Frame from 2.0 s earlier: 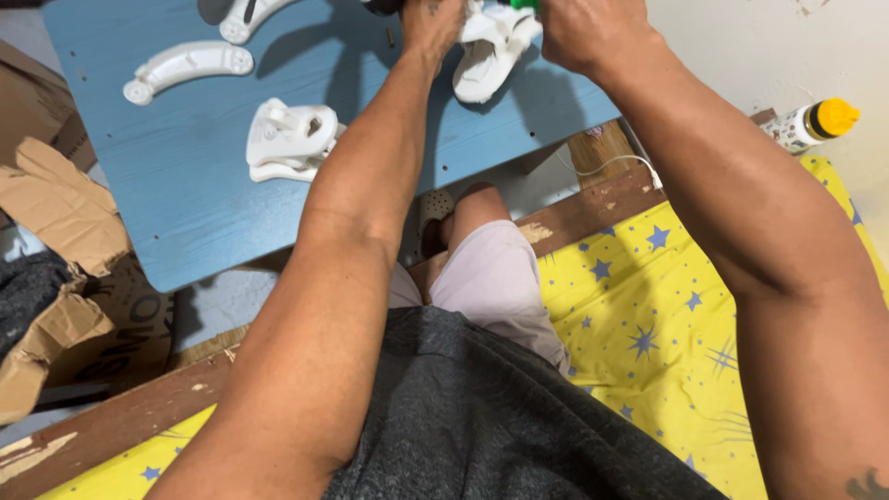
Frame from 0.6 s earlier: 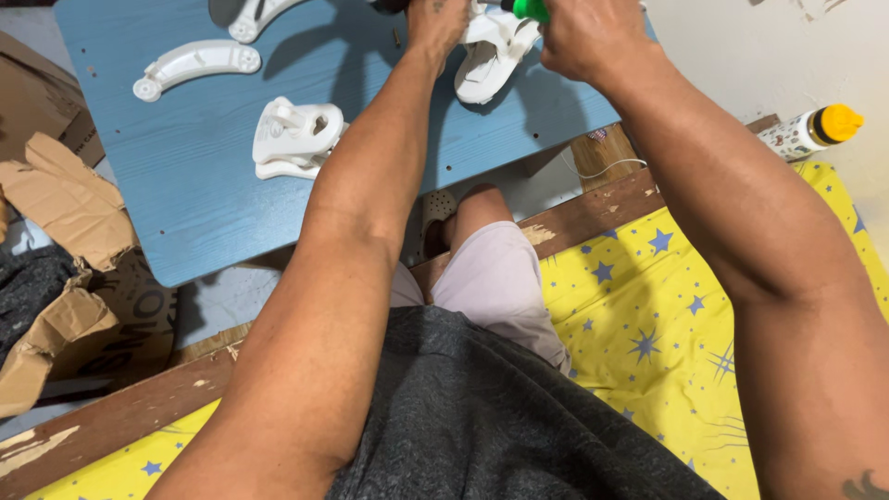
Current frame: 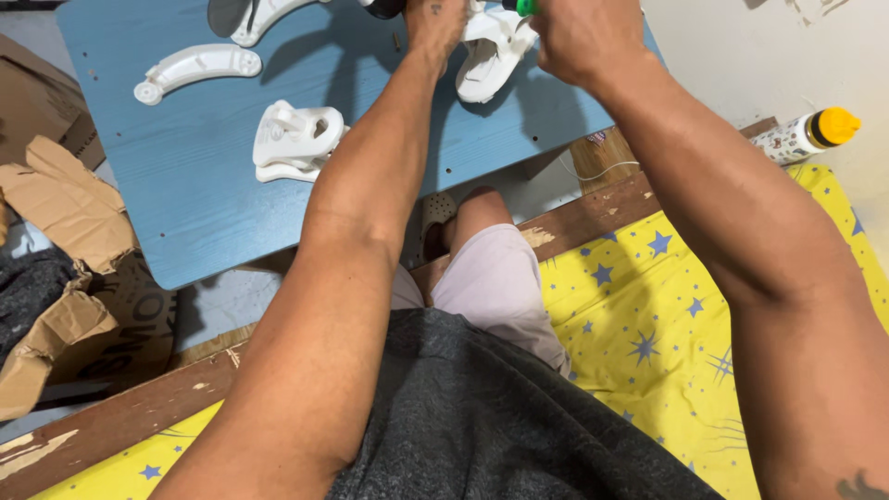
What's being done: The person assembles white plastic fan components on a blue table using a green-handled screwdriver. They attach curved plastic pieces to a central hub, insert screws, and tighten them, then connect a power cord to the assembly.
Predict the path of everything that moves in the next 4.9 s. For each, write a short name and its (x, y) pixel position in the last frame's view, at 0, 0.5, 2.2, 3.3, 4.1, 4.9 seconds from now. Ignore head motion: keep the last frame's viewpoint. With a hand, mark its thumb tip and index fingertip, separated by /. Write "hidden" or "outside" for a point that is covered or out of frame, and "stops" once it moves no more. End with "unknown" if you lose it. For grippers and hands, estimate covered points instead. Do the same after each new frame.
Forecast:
green-handled screwdriver: (524, 6) (519, 6) (527, 17) (558, 32) (530, 63) (513, 66)
white clip fan with power cord: (492, 37) (486, 35) (484, 48) (499, 67) (491, 61) (445, 54)
left hand: outside outside outside (508, 19)/(493, 21) (496, 11)/(478, 31) (404, 13)/(394, 15)
right hand: (546, 20)/(543, 12) (543, 22)/(548, 19) (531, 8)/(538, 13) (560, 48)/(562, 46) (543, 81)/(548, 57) outside/(449, 13)

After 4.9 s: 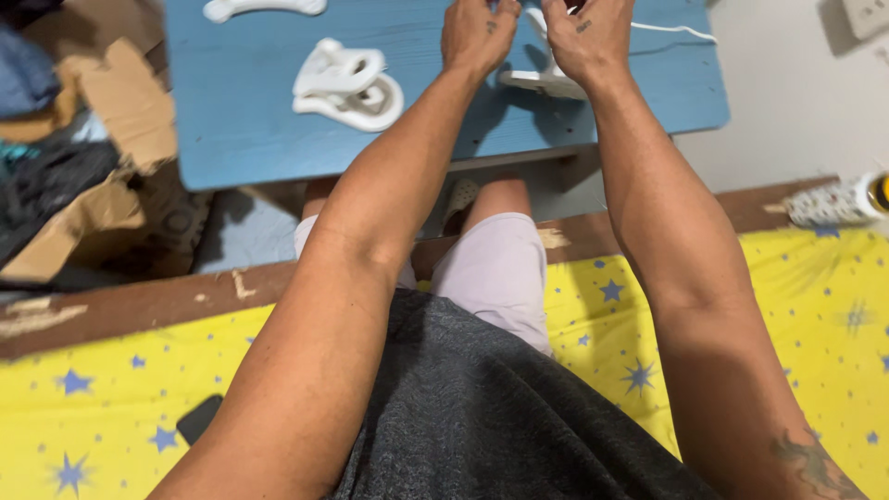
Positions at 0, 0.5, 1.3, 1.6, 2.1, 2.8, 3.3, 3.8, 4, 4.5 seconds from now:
white clip fan with power cord: (547, 49) outside stops
white plastic clamp base: (346, 86) (346, 86) (346, 86) (346, 86) (346, 86) (300, 31) (293, 28) (286, 16) (282, 10) outside
curved white plastic arm half: (264, 4) (264, 4) (264, 4) (264, 4) (315, 2) outside outside outside outside (372, 2)
right hand: outside/(561, 10) (356, 53)/(373, 7) outside outside outside outside (347, 16)/outside outside outside outside

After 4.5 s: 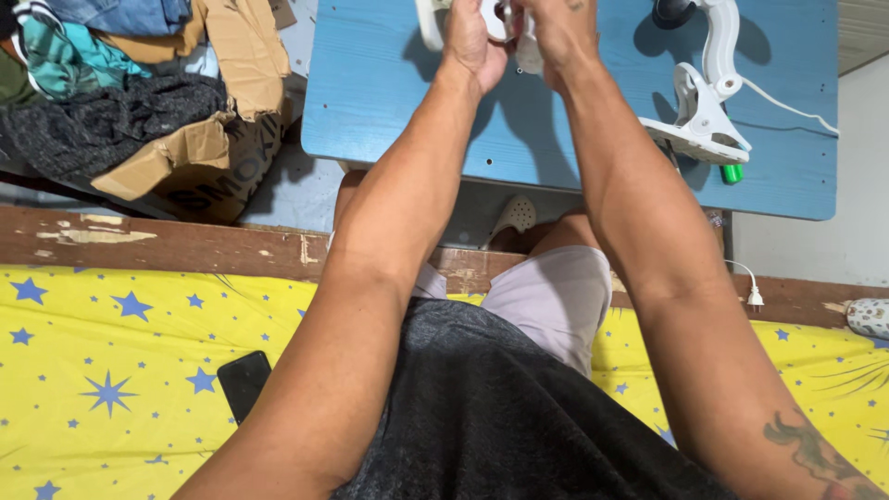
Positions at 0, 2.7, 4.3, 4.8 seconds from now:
white plastic clamp base: (442, 17) hidden outside outside
curved white plastic arm half: (528, 42) (525, 51) (490, 59) (476, 41)
right hand: outside (541, 34)/(516, 14) outside outside

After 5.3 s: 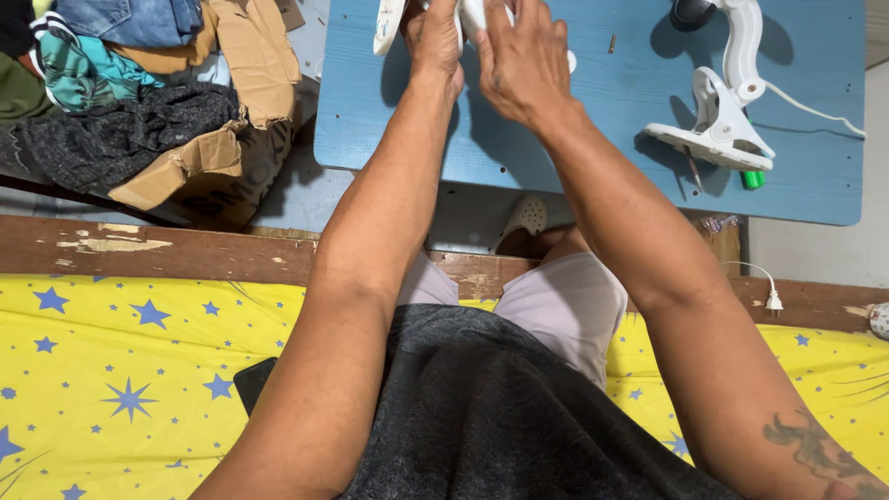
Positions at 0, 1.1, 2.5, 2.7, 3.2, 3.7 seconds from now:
curved white plastic arm half: (479, 31) (507, 89) hidden hidden hidden (501, 80)
curved white plastic arm half: (476, 12) (503, 72) (489, 56) (488, 52) (489, 56) (494, 65)
left hand: outside (475, 16)/(477, 8) outside outside (458, 3)/(464, 5) (462, 14)/(464, 7)
right hand: (480, 40)/outside (496, 27)/(487, 28) (493, 103)/(519, 67) (502, 100)/(529, 73) (518, 66)/(528, 54) (517, 22)/(500, 42)

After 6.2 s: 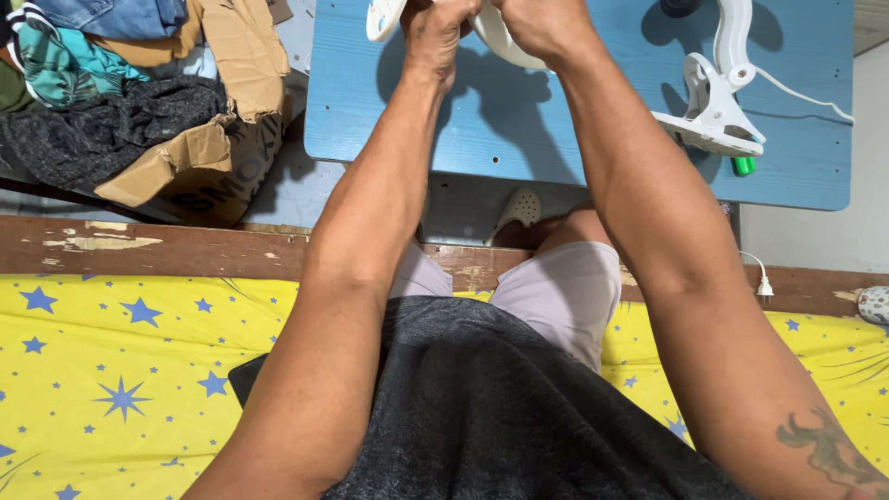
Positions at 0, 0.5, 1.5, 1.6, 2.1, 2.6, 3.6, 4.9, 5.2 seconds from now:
white plastic clamp base: (389, 12) (410, 3) outside outside (392, 3) hidden hidden hidden hidden
curved white plastic arm half: hidden hidden hidden hidden hidden (596, 69) (481, 80) (473, 84) (469, 90)
curved white plastic arm half: (503, 42) (514, 61) (517, 45) (517, 47) (523, 56) (586, 62) (493, 80) (493, 76) (489, 74)
left hand: (473, 2)/(469, 7) (495, 9)/(490, 7) outside/(489, 3) outside/(491, 3) (487, 4)/outside outside (476, 3)/outside (446, 14)/(459, 18) (450, 12)/(462, 18)
right hand: outside outside/(502, 3) outside outside outside/(515, 5) unknown

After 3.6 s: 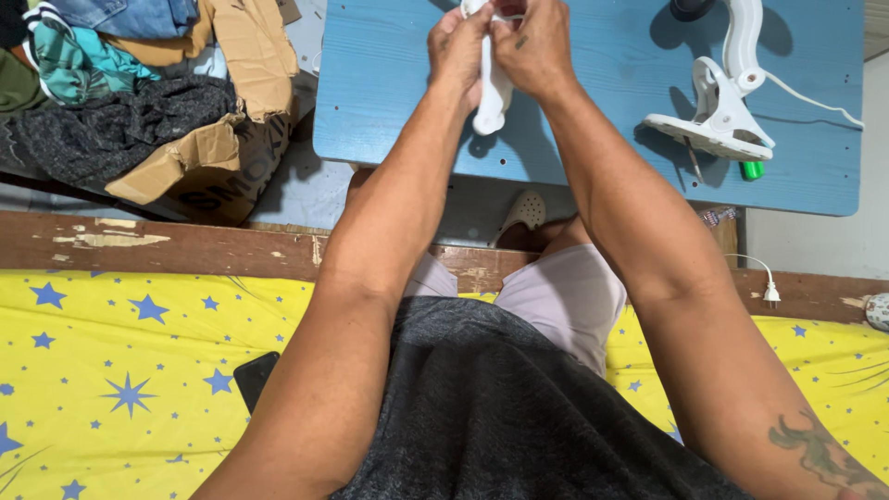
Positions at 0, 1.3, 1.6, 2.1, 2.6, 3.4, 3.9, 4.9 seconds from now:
white plastic clamp base: hidden hidden hidden hidden (507, 12) (498, 28) (498, 23) hidden
curved white plastic arm half: (488, 81) (479, 84) (476, 90) (471, 107) (471, 116) (458, 108) stops
curved white plastic arm half: (500, 81) (500, 77) (496, 74) (483, 75) (480, 77) (476, 81) stops
small metal screw: hidden hidden hidden hidden hidden (538, 68) (556, 20) hidden
left hand: (485, 3)/outside (454, 13)/(467, 18) (458, 12)/(470, 17) (453, 26)/(466, 26) (453, 27)/(464, 21) (467, 25)/(467, 25) stops
right hand: (496, 19)/outside (493, 45)/(486, 20) (488, 45)/(492, 14) (474, 61)/(492, 14) (471, 65)/(490, 18) (540, 65)/(540, 59) (539, 36)/(540, 39) (484, 27)/(476, 22)

